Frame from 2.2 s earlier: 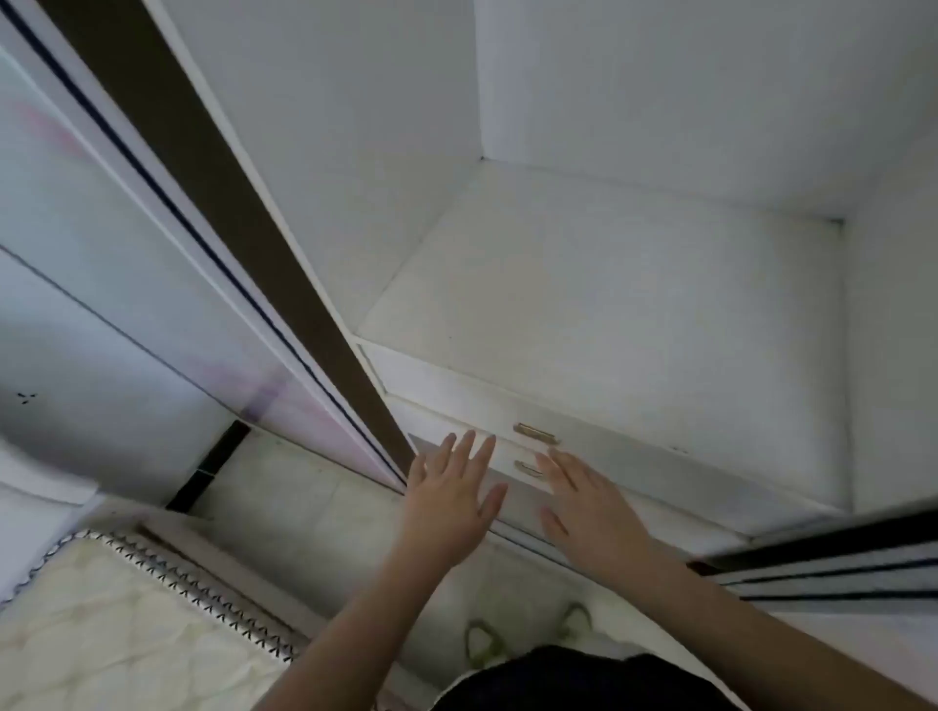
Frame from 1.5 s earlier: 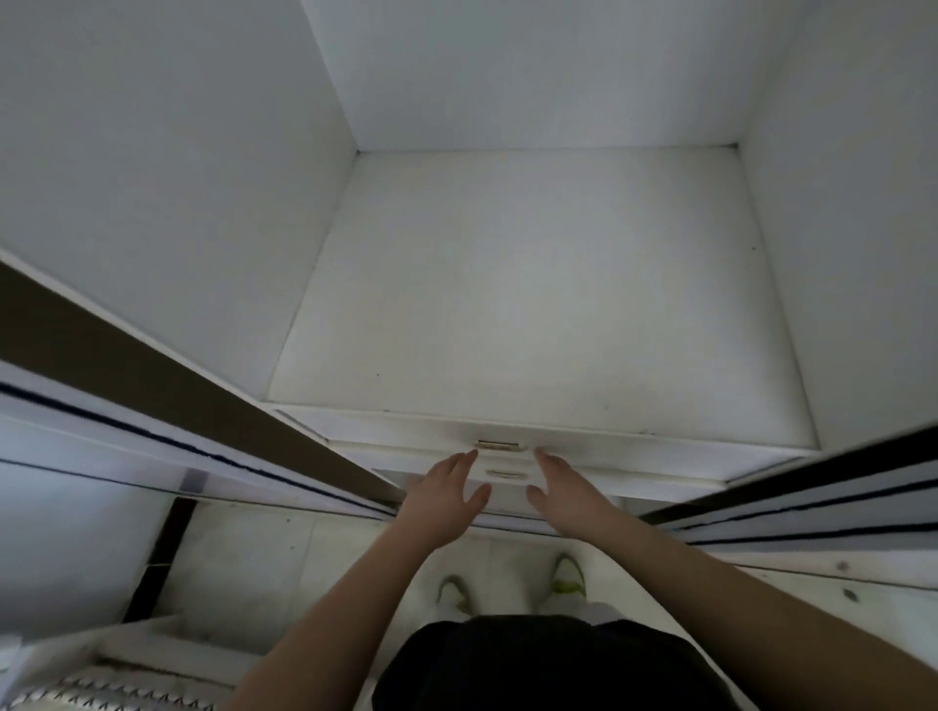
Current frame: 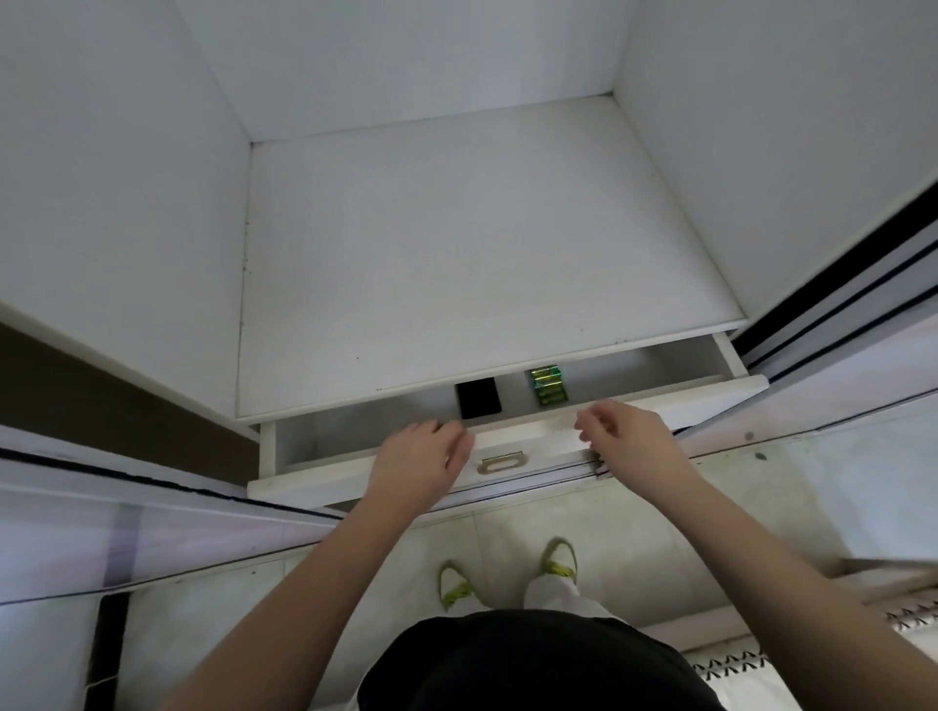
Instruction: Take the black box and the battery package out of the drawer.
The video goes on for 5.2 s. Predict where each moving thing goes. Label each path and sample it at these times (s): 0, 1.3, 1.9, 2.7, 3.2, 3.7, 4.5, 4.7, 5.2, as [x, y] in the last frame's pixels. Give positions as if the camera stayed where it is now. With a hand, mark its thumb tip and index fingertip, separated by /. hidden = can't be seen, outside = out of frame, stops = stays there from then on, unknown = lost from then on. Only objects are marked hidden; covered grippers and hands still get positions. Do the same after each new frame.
white wooden drawer: [501, 431] [569, 460] stops
black box sleeve: [478, 397] [489, 433] [495, 443] [504, 457] [545, 452] [578, 424] [646, 422] [714, 441] outside
green battery package: [548, 386] [555, 419] [550, 423] [558, 439] [602, 426] [641, 415] [737, 455] [813, 486] outside
left hand: [469, 433]/[454, 441] [499, 439]/[455, 443] [510, 455]/[473, 455] [508, 458]/[489, 450] [544, 454]/[532, 438] [576, 429]/[567, 412] [647, 428]/[650, 405] [715, 446]/[721, 424] outside
right hand: [581, 414]/[576, 428] [546, 437]/[586, 420] [548, 448]/[584, 426] [549, 452]/[561, 450] [596, 432]/[590, 424] [646, 397]/[631, 408] [753, 441]/[731, 443] [830, 475]/[809, 470] outside

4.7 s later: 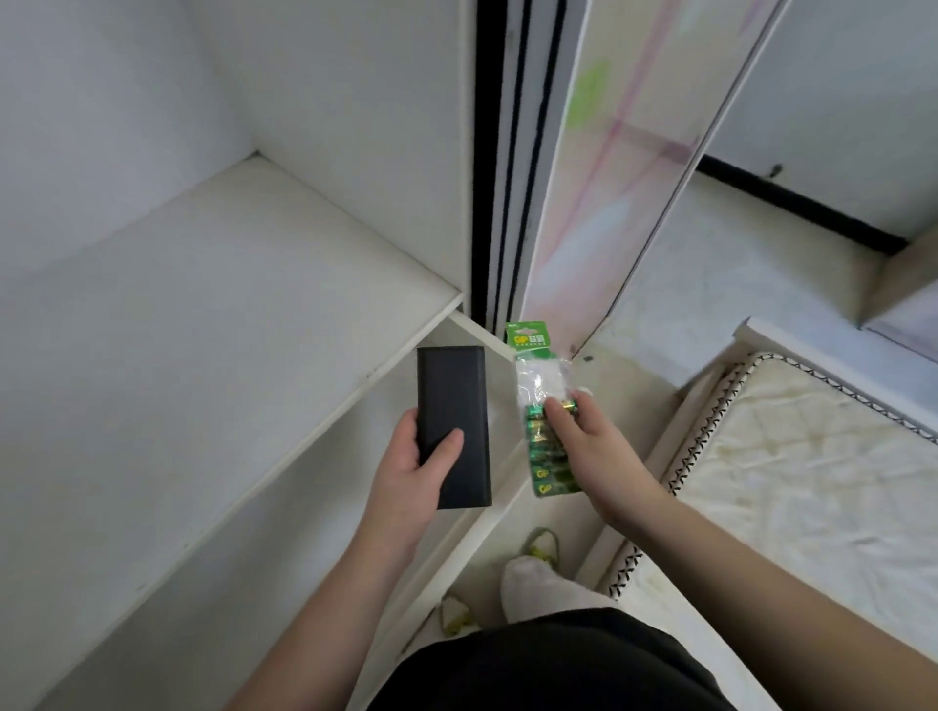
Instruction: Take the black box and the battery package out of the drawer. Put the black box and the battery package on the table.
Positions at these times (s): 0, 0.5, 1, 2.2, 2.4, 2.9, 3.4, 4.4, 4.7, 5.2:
black box sleeve: [454, 427] [644, 342] [775, 288] [875, 133] [916, 109] outside outside outside outside outside
green battery package: [545, 409] [724, 349] [878, 302] outside outside outside outside outside outside outside
left hand: [460, 429]/[452, 409] [631, 324]/[645, 325] [793, 257]/[756, 268] [880, 119]/[880, 125] [924, 94]/[922, 101] outside outside outside outside outside
right hand: [548, 394]/[542, 395] [734, 339]/[720, 345] [886, 300]/[868, 302] outside outside outside outside outside outside outside

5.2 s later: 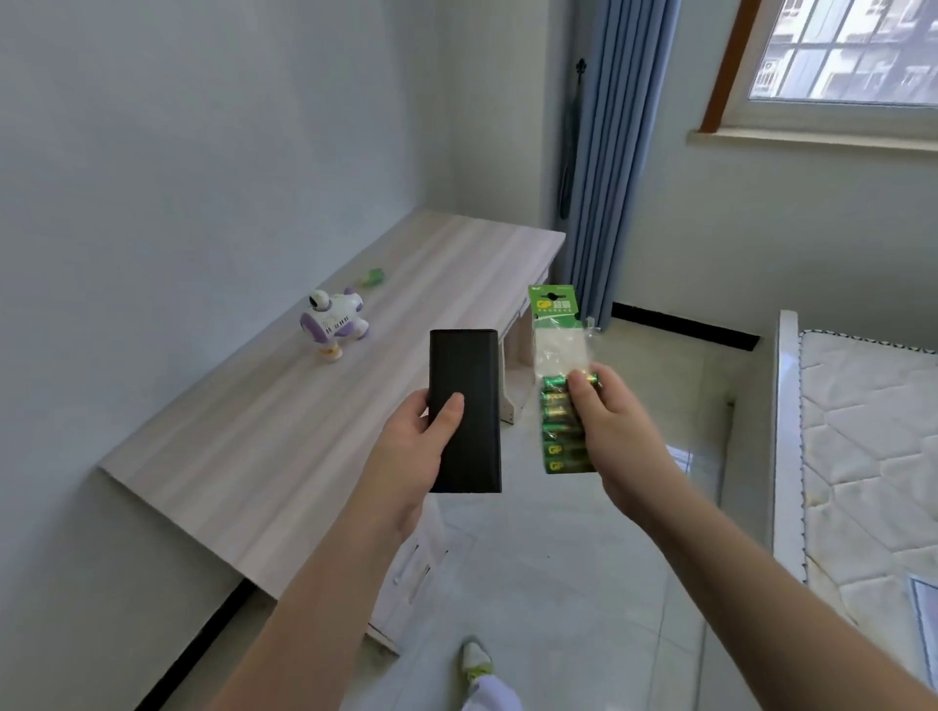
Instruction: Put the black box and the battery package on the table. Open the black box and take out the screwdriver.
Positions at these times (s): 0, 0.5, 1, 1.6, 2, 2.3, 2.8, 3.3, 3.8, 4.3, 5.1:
black box sleeve: [466, 410] [389, 300] [409, 291] [372, 351] [351, 394] [354, 393] [373, 378] [387, 378] [391, 372] [387, 351] [370, 368]
green battery package: [564, 380] [447, 227] [451, 191] [390, 256] [365, 309] [368, 315] [381, 304] [398, 302] [387, 301] stops
left hand: [455, 389]/[462, 391] [384, 291]/[390, 288] [404, 280]/[405, 285] [366, 346]/[368, 350] [344, 388]/[347, 394] [349, 387]/[349, 394] [368, 373]/[368, 380] [382, 372]/[381, 379] [387, 367]/[385, 374] [381, 348]/[381, 351] [356, 368]/[352, 385]
right hand: [572, 368]/[557, 376] [496, 283]/[488, 296] [461, 252]/[456, 264] [404, 301]/[402, 314] [389, 345]/[394, 350] [391, 352]/[399, 357] [399, 345]/[406, 348] [415, 346]/[423, 346] [416, 334]/[422, 336] [386, 316]/[382, 321] [385, 341]/[384, 350]

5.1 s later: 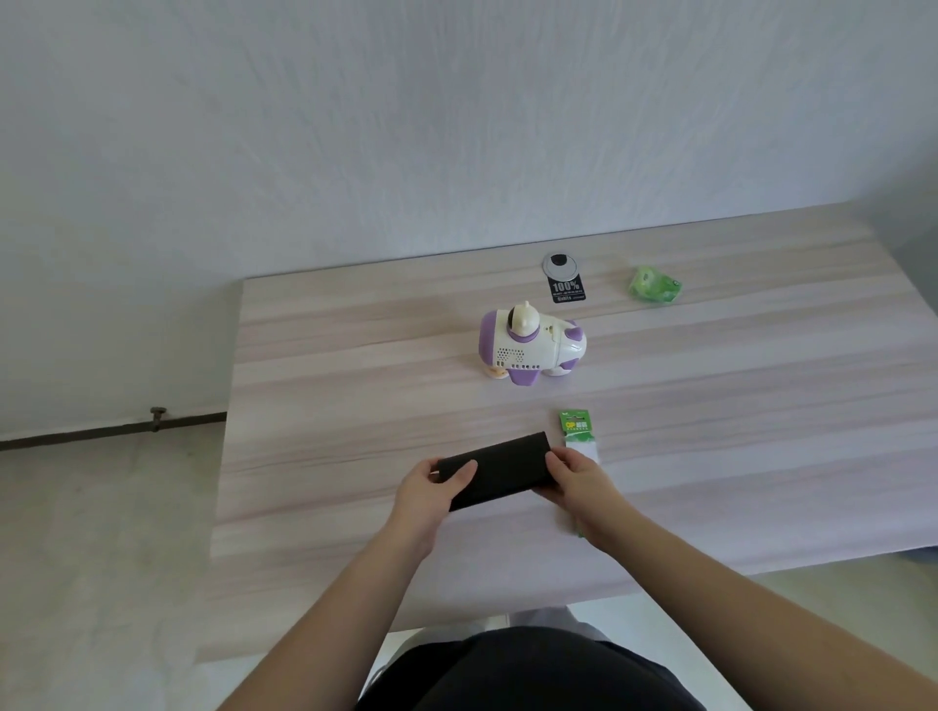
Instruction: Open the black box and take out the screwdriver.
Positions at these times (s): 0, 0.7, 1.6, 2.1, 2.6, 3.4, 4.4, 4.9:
black box sleeve: [494, 471] [483, 466] [475, 480] [482, 474] [491, 484] [487, 480] [456, 517] [411, 475]
black screwdriver bit tray: hidden [546, 448] [544, 465] [558, 449] [556, 442] [545, 425] [567, 433] [538, 459]
left hand: [474, 461]/[458, 465] [451, 460]/[448, 458] [455, 477]/[438, 473] [464, 477]/[449, 471] [484, 463]/[477, 460] [484, 470]/[477, 475] [452, 507]/[454, 492] [405, 477]/[402, 469]
right hand: [547, 455]/[538, 453] [526, 461]/[534, 448] [525, 470]/[532, 454] [539, 447]/[525, 446] [531, 449]/[531, 444] [537, 425]/[527, 430] [590, 408]/[576, 417] [546, 446]/[540, 436]

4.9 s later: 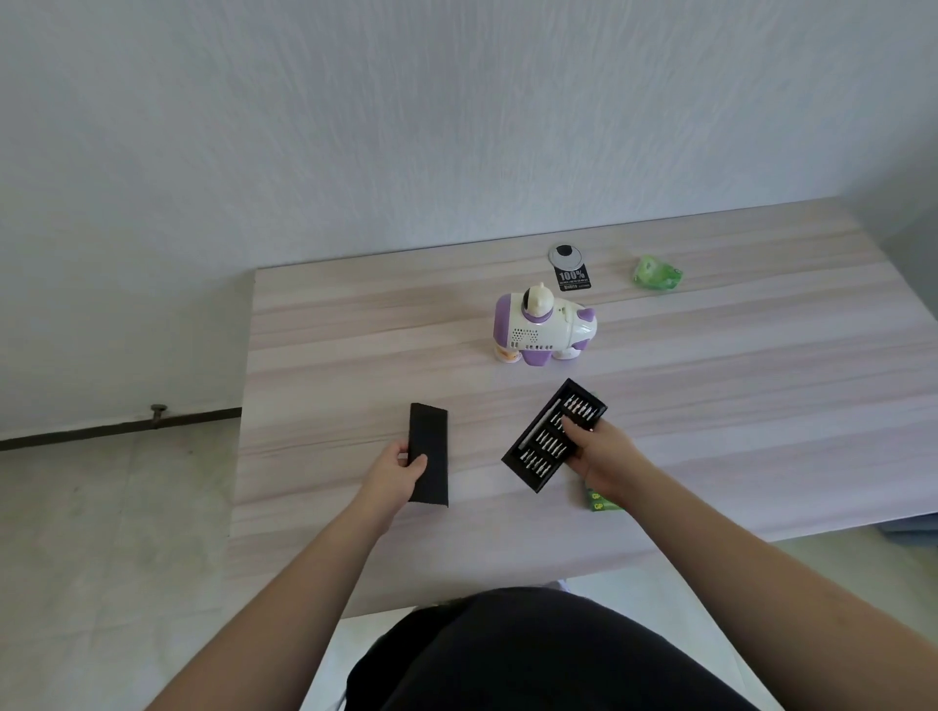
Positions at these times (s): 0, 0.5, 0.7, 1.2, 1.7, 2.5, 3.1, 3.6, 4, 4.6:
black screwdriver bit tray: [554, 434] [527, 463] [515, 465] [510, 463] stops
slim silver screwdriver: [538, 427] [538, 427] [538, 427] [538, 427] [538, 427] [538, 427] [538, 427] [518, 412] [520, 412] [512, 411]
left hand: [423, 456]/[419, 448] [411, 478]/[400, 455] [412, 484]/[403, 462] [442, 477]/[432, 446] [495, 496]/[481, 430] [501, 508]/[483, 428] [502, 508]/[484, 434] stops
right hand: [561, 422]/[554, 413] [530, 452]/[540, 440] [521, 449]/[532, 436] [527, 464]/[524, 441] [520, 469]/[510, 440] [513, 466]/[507, 437] [512, 464]/[507, 435] [511, 463]/[506, 435] [511, 459]/[508, 436] [508, 448]/[506, 437]

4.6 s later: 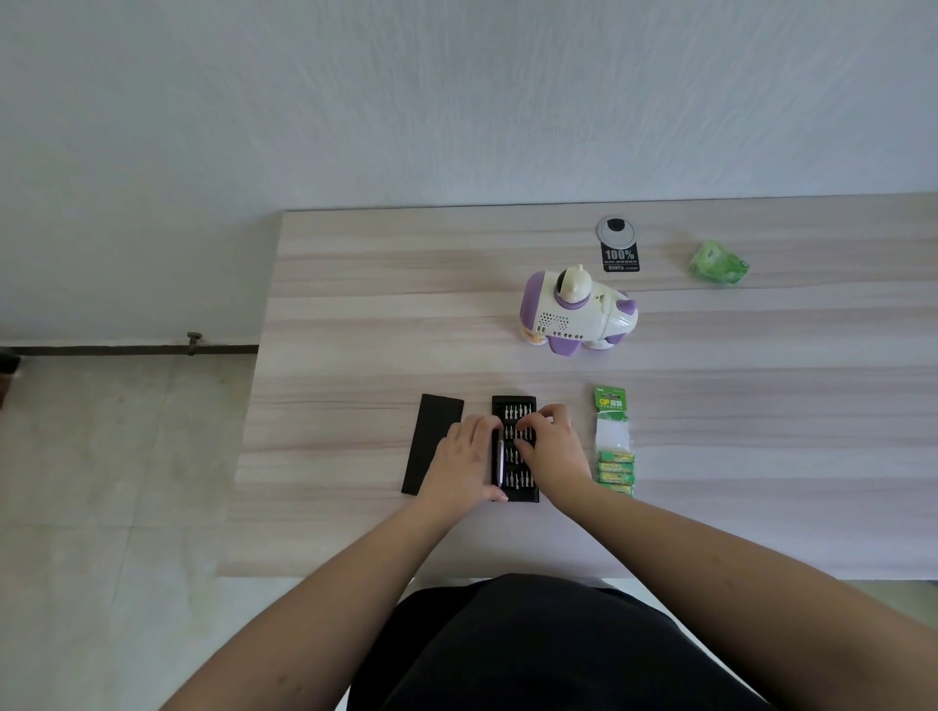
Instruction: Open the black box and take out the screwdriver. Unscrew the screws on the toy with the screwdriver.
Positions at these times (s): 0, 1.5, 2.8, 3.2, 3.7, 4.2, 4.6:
slim silver screwdriver: [500, 459] [504, 469] [465, 434] [432, 443] [379, 453] [363, 448] [435, 440]
small metal screwdriver bit: hidden hidden [492, 410] [472, 419] [425, 425] [423, 413] [452, 390]
left hand: [507, 496]/[497, 425] [507, 451]/[500, 435] [472, 413]/[488, 408] [446, 422]/[464, 419] [407, 426]/[423, 422] [406, 426]/[417, 417] [464, 410]/[458, 404]
right hand: [519, 437]/[519, 424] [530, 424]/[532, 426] [499, 394]/[491, 399] [479, 407]/[468, 412] [434, 412]/[424, 419] [456, 401]/[433, 404] [488, 425]/[454, 419]

